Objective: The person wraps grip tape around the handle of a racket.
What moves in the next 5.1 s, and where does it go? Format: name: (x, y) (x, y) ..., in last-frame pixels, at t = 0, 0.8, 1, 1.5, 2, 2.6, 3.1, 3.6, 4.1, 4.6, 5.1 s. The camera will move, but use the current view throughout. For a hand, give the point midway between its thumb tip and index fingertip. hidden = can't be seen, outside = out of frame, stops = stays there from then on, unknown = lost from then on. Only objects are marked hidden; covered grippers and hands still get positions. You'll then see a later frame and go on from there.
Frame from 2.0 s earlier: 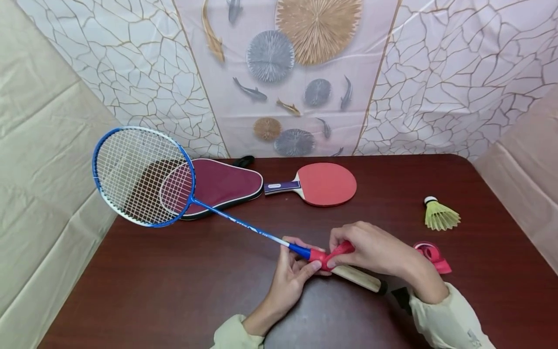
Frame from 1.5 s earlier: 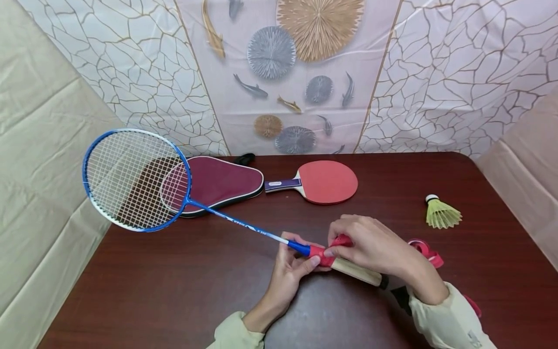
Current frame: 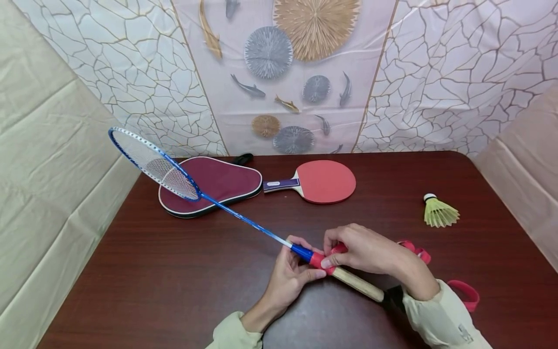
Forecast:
blue and white badminton racket: (220, 205) (214, 212) (212, 213) (199, 229) (197, 231) (196, 233) (204, 226) (197, 237) (210, 222) (212, 218) (211, 217)
red grip tape: (335, 253) (336, 261) (335, 260) (339, 251) (339, 251) (342, 244) (340, 245) (339, 247) (337, 252) (337, 258) (337, 257)
right hand: (330, 260) (334, 271) (334, 270) (338, 261) (337, 259) (341, 253) (339, 251) (339, 254) (337, 261) (338, 269) (340, 269)

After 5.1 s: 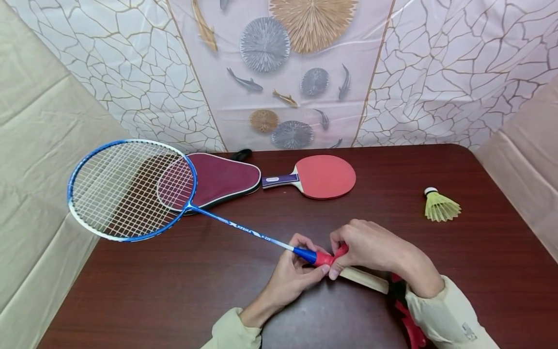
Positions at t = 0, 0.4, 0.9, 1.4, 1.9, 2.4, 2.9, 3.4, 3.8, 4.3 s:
red grip tape: (337, 254) (342, 242) stops
left hand: (326, 258) (321, 252) (320, 253) (320, 253) (320, 243) (317, 248) (317, 249) (316, 250) (317, 253) (317, 248)
right hand: (340, 266) (340, 250) (336, 251) (336, 253) (335, 252) (334, 250) (337, 249) (335, 246) (334, 253) (335, 253)

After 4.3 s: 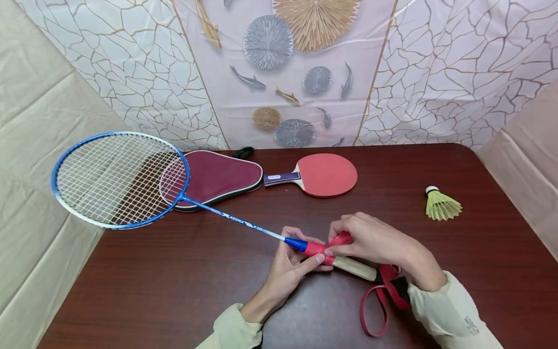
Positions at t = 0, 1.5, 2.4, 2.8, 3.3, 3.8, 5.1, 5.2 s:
blue and white badminton racket: (203, 207) (206, 209) (214, 209) (206, 209) (204, 209) (207, 209) stops
red grip tape: (339, 240) (343, 242) (337, 252) (341, 248) (342, 241) (345, 238) (342, 243) (342, 243)

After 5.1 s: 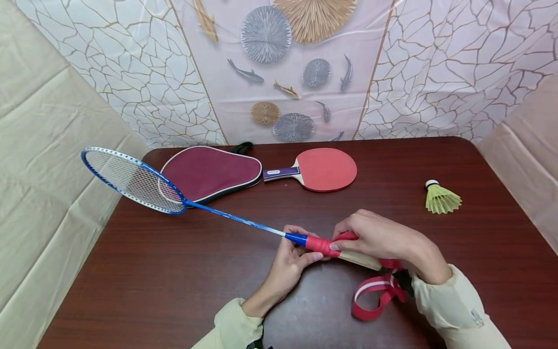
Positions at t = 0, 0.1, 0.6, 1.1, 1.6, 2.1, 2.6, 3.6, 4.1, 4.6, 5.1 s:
blue and white badminton racket: (208, 209) (208, 209) (205, 209) (181, 234) (184, 229) (187, 219) (193, 218) (189, 232) (185, 232) (176, 236) (192, 200)
red grip tape: (342, 238) (342, 238) (338, 245) (348, 249) (358, 264) (361, 268) (353, 266) (348, 263) (347, 261) (347, 260) (343, 263)
right hand: (338, 249) (337, 249) (338, 253) (347, 258) (343, 243) (342, 250) (344, 252) (349, 252) (353, 249) (347, 250) (341, 247)

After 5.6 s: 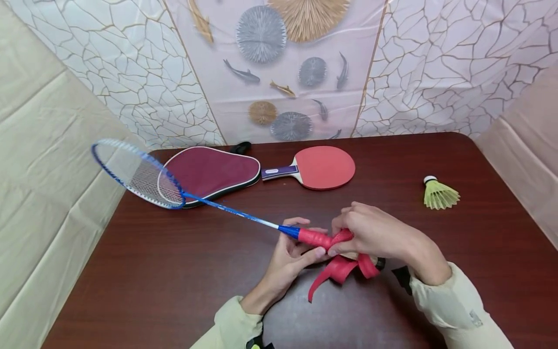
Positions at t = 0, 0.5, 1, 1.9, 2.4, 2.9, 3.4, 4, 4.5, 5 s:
blue and white badminton racket: (205, 201) (187, 207) (181, 203) (172, 202) (156, 203) (160, 198) (172, 193) (178, 192) (187, 194) (186, 192)
red grip tape: (341, 260) (334, 264) (334, 261) (334, 262) (371, 263) (342, 257) (350, 263) (357, 264) (362, 261) (360, 267)
left hand: (319, 234) (320, 239) (317, 238) (315, 238) (303, 232) (302, 230) (307, 237) stops
right hand: (340, 249) (330, 252) (334, 250) (356, 260) (392, 272) unknown

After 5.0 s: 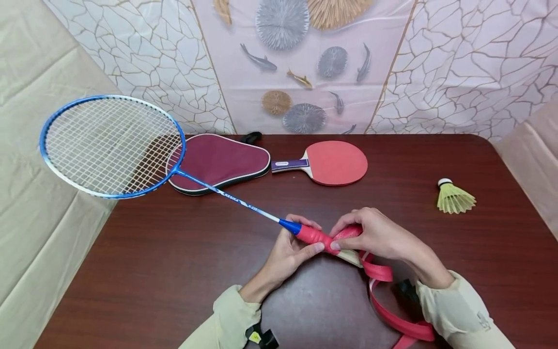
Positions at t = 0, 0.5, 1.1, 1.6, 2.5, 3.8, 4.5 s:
blue and white badminton racket: (197, 181) (192, 184) (185, 192) (186, 200) (186, 202) (200, 177) (195, 182)
left hand: (321, 234) (326, 240) (326, 242) (326, 244) (327, 244) (325, 237) (324, 235)
right hand: (336, 243) (338, 249) (348, 240) (341, 240) (340, 247) (345, 247) (345, 235)

